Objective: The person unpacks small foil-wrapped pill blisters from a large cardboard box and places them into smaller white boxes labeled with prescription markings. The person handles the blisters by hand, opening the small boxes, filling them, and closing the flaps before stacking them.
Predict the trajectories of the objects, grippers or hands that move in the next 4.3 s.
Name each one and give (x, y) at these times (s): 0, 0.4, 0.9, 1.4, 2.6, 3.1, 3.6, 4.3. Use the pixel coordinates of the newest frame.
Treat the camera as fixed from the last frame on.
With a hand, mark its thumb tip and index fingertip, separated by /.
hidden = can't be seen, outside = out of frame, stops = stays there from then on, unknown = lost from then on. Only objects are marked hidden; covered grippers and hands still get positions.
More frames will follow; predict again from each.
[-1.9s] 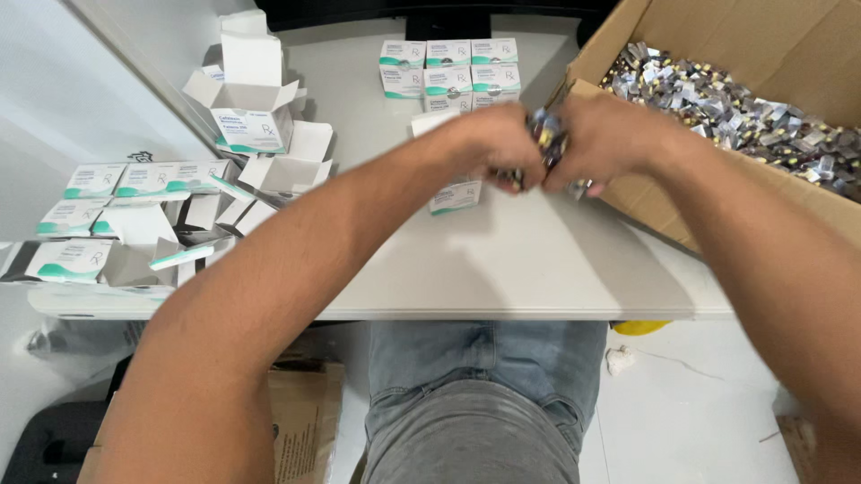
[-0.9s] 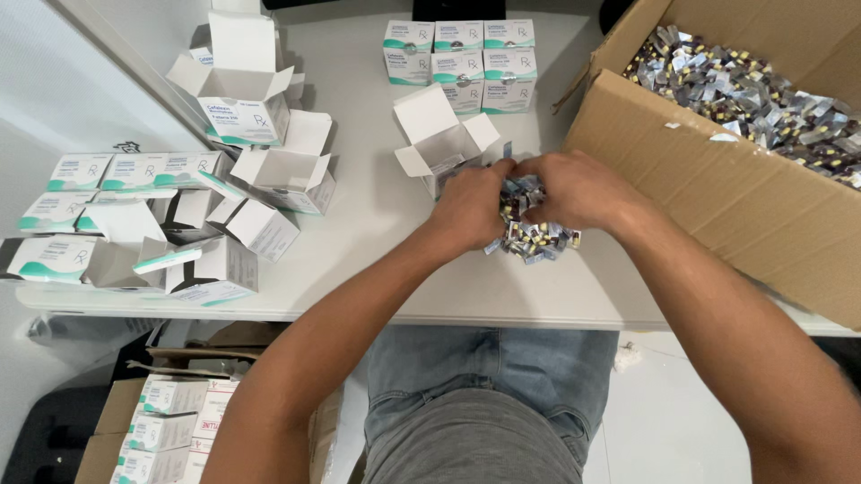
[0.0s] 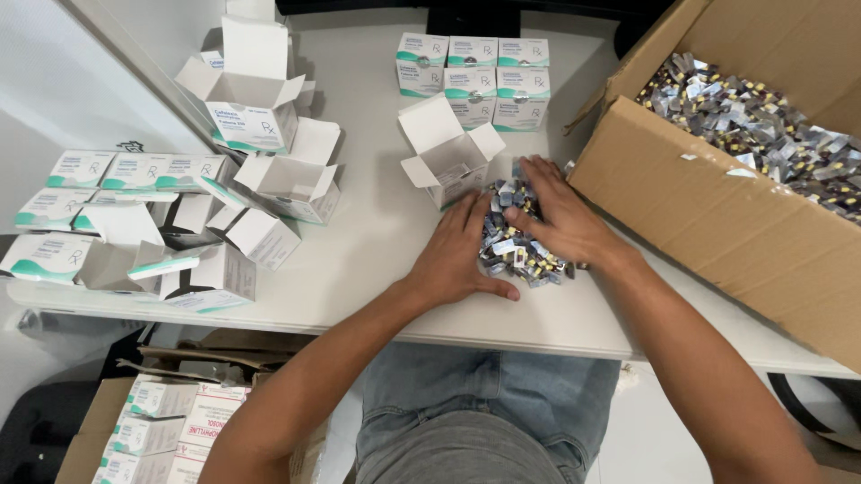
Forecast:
heap of foil pill blisters: (522, 239) (519, 237) (512, 239) (493, 247) stops
small open white medicine box: (453, 161) (453, 161) (453, 161) (437, 149) (457, 152) (454, 159) (452, 172) (452, 172)
few foil pill blisters: hidden hidden hidden hidden hidden hidden (494, 162) (490, 126)
left hand: (516, 300)/(486, 192) (518, 280)/(489, 183) (497, 228)/(474, 183) (455, 180)/(401, 137) (462, 192)/(431, 152) (455, 194)/(434, 154) (465, 223)/(389, 160) (487, 129)/(491, 104)
right hand: (508, 212)/(525, 160) (517, 200)/(520, 162) (518, 197)/(533, 157) (515, 203)/(517, 167) (511, 225)/(509, 197) (514, 228)/(510, 204) (499, 176)/(483, 156) (489, 141)/(492, 112)

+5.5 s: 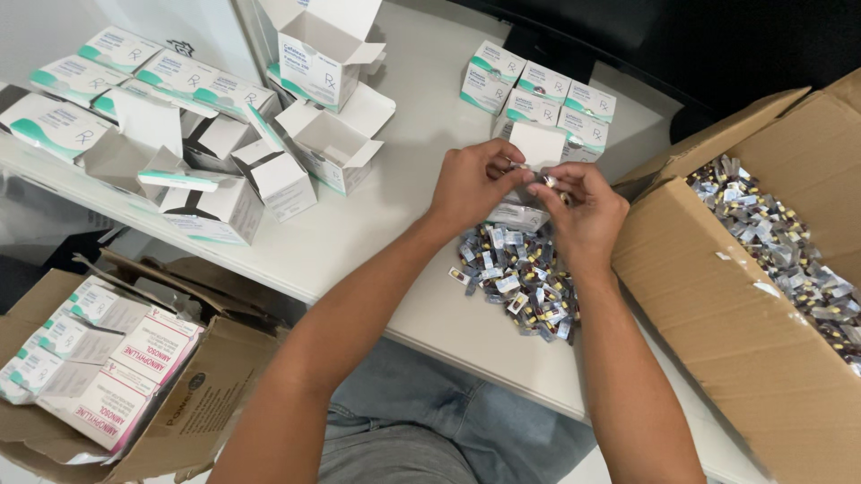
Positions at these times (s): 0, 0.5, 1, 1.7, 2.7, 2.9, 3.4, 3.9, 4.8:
few foil pill blisters: hidden hidden hidden hidden hidden hidden (539, 205) (530, 182) (498, 168)
left hand: (528, 173)/(519, 158) (538, 183)/(527, 169) (539, 182)/(529, 170) (531, 179)/(530, 168) (516, 309)/(535, 264) (516, 299)/(539, 270) (542, 221)/(548, 204) (530, 184)/(535, 172) (503, 153)/(506, 146)
right hand: (533, 183)/(553, 169) (548, 184)/(566, 162) (566, 167)/(569, 169) (535, 187)/(548, 176) (576, 179)/(571, 173) (574, 179)/(568, 173) (587, 172)/(576, 158) (541, 183)/(549, 161) (543, 188)/(546, 172)

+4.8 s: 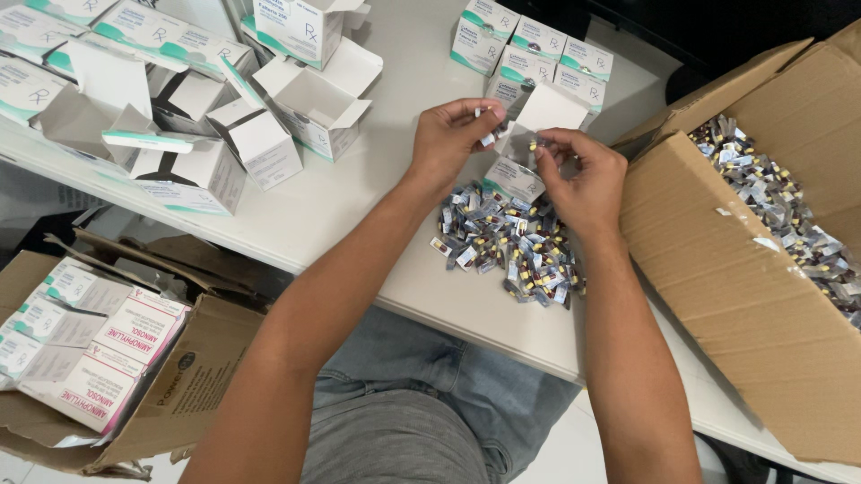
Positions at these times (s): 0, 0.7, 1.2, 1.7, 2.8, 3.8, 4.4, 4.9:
few foil pill blisters: (492, 129) (511, 141) (510, 143) (519, 143) (519, 156) (511, 157) (506, 155) (518, 157)
left hand: (498, 114)/(500, 106) (518, 135)/(518, 130) (518, 136)/(521, 126) (523, 141)/(523, 131) (531, 153)/(524, 143) (521, 140)/(528, 126) (516, 135)/(525, 122) (522, 153)/(529, 119)
right hand: (540, 150)/(544, 132) (551, 146)/(555, 128) (551, 146)/(551, 128) (551, 149)/(557, 136) (533, 157)/(536, 135) (551, 149)/(558, 118) (549, 148)/(563, 123) (532, 161)/(539, 144)

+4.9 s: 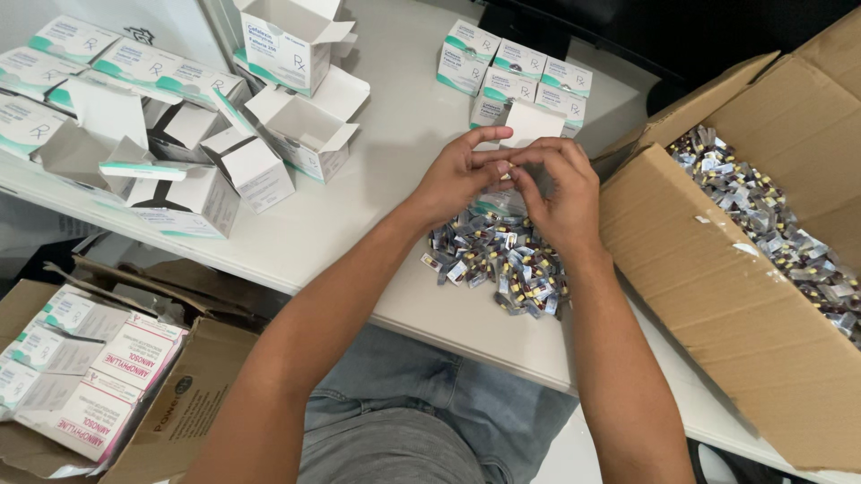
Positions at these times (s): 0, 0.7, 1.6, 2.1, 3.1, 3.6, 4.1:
few foil pill blisters: hidden hidden hidden hidden (483, 215) (513, 174) (511, 174)
left hand: (505, 166)/(511, 133) (501, 153)/(509, 132) (489, 138)/(498, 109) (508, 153)/(509, 108) (495, 229)/(493, 212) (511, 177)/(515, 169) (507, 173)/(513, 164)
right hand: (515, 173)/(520, 157) (520, 173)/(525, 156) (534, 166)/(543, 135) (534, 165)/(537, 153) (533, 175)/(532, 162) (532, 179)/(531, 159) (537, 174)/(539, 155)

